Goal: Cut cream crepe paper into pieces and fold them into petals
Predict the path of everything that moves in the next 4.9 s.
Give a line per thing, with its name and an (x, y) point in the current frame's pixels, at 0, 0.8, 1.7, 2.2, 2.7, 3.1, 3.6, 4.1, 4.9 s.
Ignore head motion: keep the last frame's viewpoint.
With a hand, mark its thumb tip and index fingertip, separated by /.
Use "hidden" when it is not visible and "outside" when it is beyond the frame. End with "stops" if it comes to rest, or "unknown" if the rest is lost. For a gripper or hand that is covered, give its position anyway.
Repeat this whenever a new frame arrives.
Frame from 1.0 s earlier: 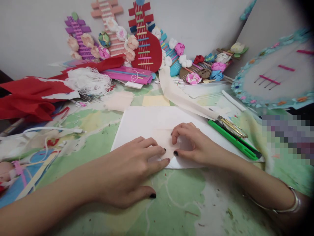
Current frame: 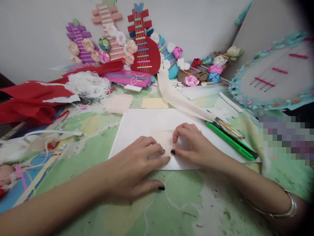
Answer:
left hand: (164, 187)/(171, 165) (163, 182)/(168, 159) (150, 163)/(162, 158) (150, 167)/(165, 158) (143, 143)/(149, 143) (161, 153)/(163, 122) (145, 144)/(153, 120) (153, 155)/(163, 144) (157, 147)/(160, 150)
right hand: (176, 148)/(175, 144) (179, 152)/(169, 157) (177, 161)/(171, 168) (177, 161)/(170, 167) (176, 162)/(172, 167) (176, 160)/(169, 164) (178, 160)/(169, 166) (184, 141)/(176, 146) (173, 154)/(164, 154)

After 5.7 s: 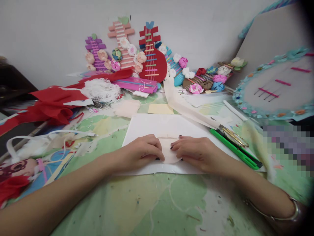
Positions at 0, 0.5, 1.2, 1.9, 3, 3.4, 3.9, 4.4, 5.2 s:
left hand: (157, 154)/(164, 162) (162, 155)/(169, 151) (164, 154)/(169, 154) (163, 162)/(170, 166) (165, 165)/(174, 167) (170, 177)/(178, 166) (174, 200)/(180, 168) (171, 212)/(181, 167) (164, 193)/(172, 170)
right hand: (183, 155)/(177, 161) (177, 154)/(172, 158) (179, 158)/(176, 158) (181, 158)/(177, 159) (179, 156)/(175, 158) (179, 157)/(176, 159) (179, 157)/(176, 159) (181, 156)/(179, 154) (184, 154)/(178, 157)

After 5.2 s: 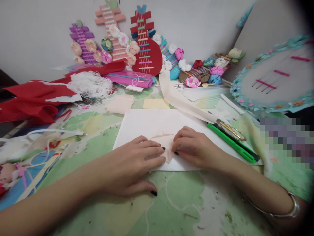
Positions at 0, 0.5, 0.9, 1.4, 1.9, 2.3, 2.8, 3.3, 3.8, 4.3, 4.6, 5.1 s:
left hand: (159, 194)/(168, 168) (156, 192)/(170, 165) (155, 191)/(168, 165) (155, 191)/(170, 165) (153, 194)/(170, 168) (154, 193)/(168, 171) (155, 192)/(170, 163) (157, 193)/(170, 165) (158, 195)/(172, 165) (165, 198)/(176, 161) (164, 198)/(174, 166) (157, 172)/(162, 163)
right hand: (180, 150)/(174, 154) (178, 152)/(169, 159) (178, 152)/(168, 154) (175, 151)/(173, 151) (178, 148)/(172, 149) (176, 150)/(172, 151) (175, 148)/(172, 150) (175, 148)/(173, 151) (180, 151)/(176, 149) (179, 148)/(177, 147) (178, 149)/(177, 149) (180, 149)/(174, 152)

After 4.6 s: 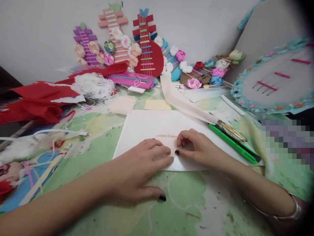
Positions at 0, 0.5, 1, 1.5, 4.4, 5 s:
cream crepe paper piece: (169, 145) (170, 147) (165, 150) (164, 151) (167, 147) (167, 147)
left hand: (166, 197)/(176, 166) (160, 172)/(164, 163) (158, 158)/(161, 164) (158, 160)/(160, 170) (159, 153)/(160, 153) (158, 156)/(162, 159)
right hand: (179, 150)/(179, 149) (182, 150)/(176, 153) (181, 162)/(171, 167) (187, 168)/(170, 171) (184, 173)/(169, 172) (178, 175)/(168, 173)

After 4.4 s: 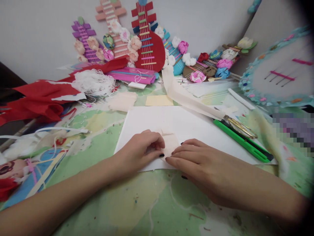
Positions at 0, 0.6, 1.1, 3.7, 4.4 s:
left hand: (160, 151)/(161, 150) (160, 154)/(164, 157) (152, 151)/(157, 150) (147, 157)/(158, 161) (159, 151)/(162, 154)
right hand: (187, 172)/(170, 171) (180, 175)/(170, 172) (182, 175)/(173, 175) (183, 157)/(176, 160) (187, 143)/(179, 148)

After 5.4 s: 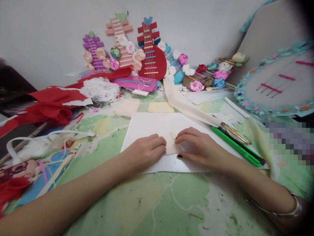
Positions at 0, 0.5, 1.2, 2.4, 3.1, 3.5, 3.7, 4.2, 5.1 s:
left hand: (165, 150)/(165, 154) (166, 159)/(167, 153) (160, 153)/(162, 157) (161, 150)/(160, 155) (161, 148)/(159, 154) (161, 149)/(159, 154) (161, 150)/(160, 154) (161, 149)/(160, 153) (161, 147)/(159, 153)
right hand: (182, 153)/(176, 147) (182, 146)/(177, 148) (184, 150)/(180, 152) (183, 150)/(183, 152) stops

